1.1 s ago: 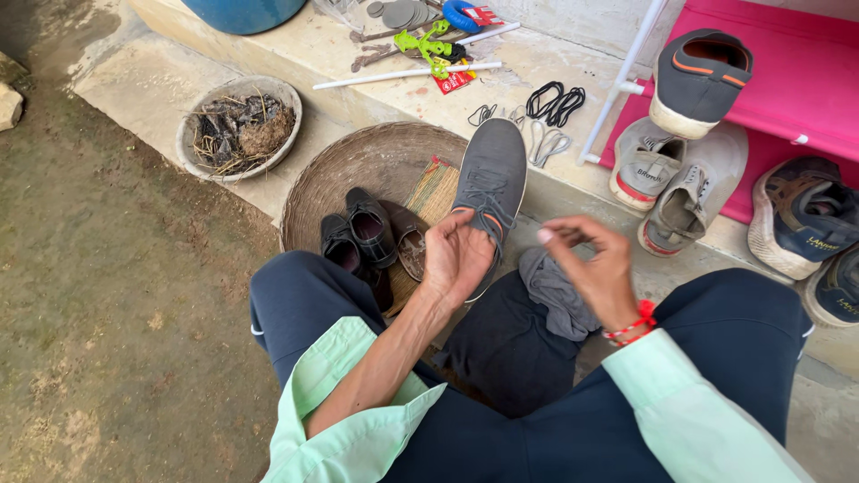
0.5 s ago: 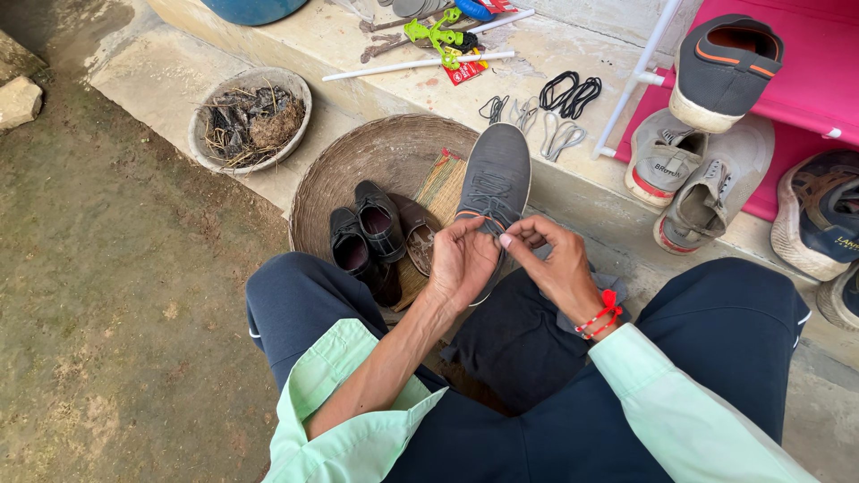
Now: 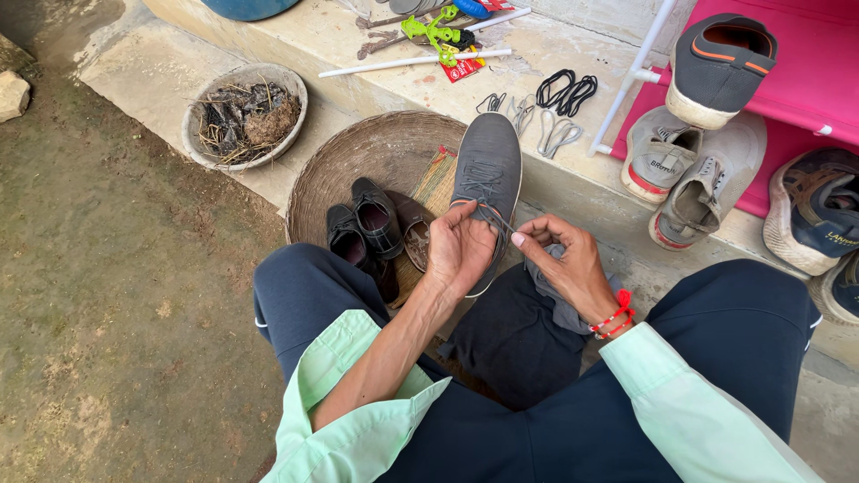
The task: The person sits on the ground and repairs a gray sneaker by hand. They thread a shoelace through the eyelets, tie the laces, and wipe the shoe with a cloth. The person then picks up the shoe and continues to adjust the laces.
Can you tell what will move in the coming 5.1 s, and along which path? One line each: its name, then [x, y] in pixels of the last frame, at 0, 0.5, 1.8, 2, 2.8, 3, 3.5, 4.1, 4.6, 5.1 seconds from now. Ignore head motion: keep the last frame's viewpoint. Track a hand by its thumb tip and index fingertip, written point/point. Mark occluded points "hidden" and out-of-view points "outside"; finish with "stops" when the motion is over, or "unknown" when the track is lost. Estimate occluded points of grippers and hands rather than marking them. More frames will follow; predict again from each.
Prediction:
gray sneaker with orange trim: [485, 189] [475, 183] [501, 197] [505, 196] [505, 196] [518, 201] [512, 207] [528, 212] [526, 217] [522, 240]
gray shoelace: [489, 197] [483, 190] [508, 205] [512, 203] [509, 201] [519, 207] [518, 211] [530, 217] [522, 222] [522, 232]
left hand: [471, 201]/[485, 195] [463, 193]/[480, 175] [488, 210]/[504, 203] [489, 215]/[506, 209] [491, 212]/[500, 211] [504, 224]/[514, 222] [502, 221]/[504, 220] [500, 211]/[532, 223] [483, 208]/[515, 221] [517, 240]/[524, 248]
right hand: [519, 240]/[521, 237] [544, 232]/[547, 230] [556, 225]/[564, 221] [562, 215]/[569, 213] [545, 229]/[551, 218] [529, 235]/[534, 218] [560, 217]/[550, 223] [521, 256]/[533, 244] [525, 251]/[527, 241] [536, 245]/[535, 231]

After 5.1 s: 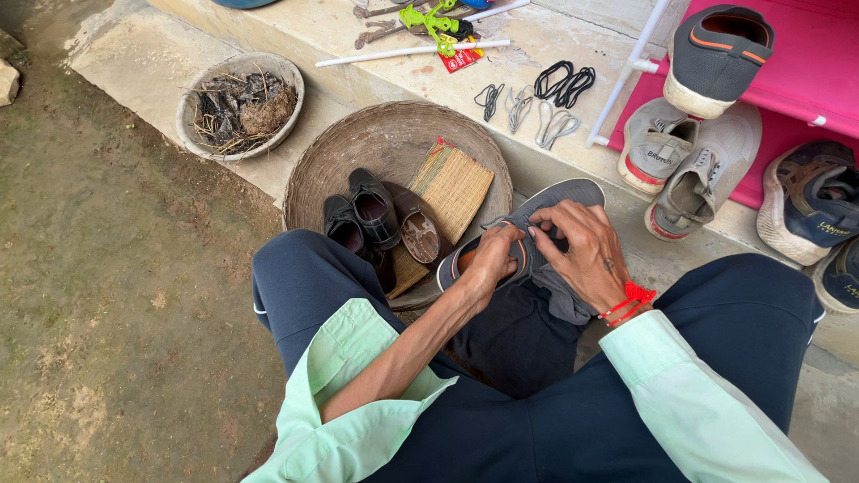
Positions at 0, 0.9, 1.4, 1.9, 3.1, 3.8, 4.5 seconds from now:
left hand: [515, 231]/[523, 239] [512, 209]/[516, 236] [510, 205]/[512, 238] [502, 192]/[516, 216] [509, 205]/[525, 230] [505, 207]/[523, 227] [497, 198]/[519, 219]

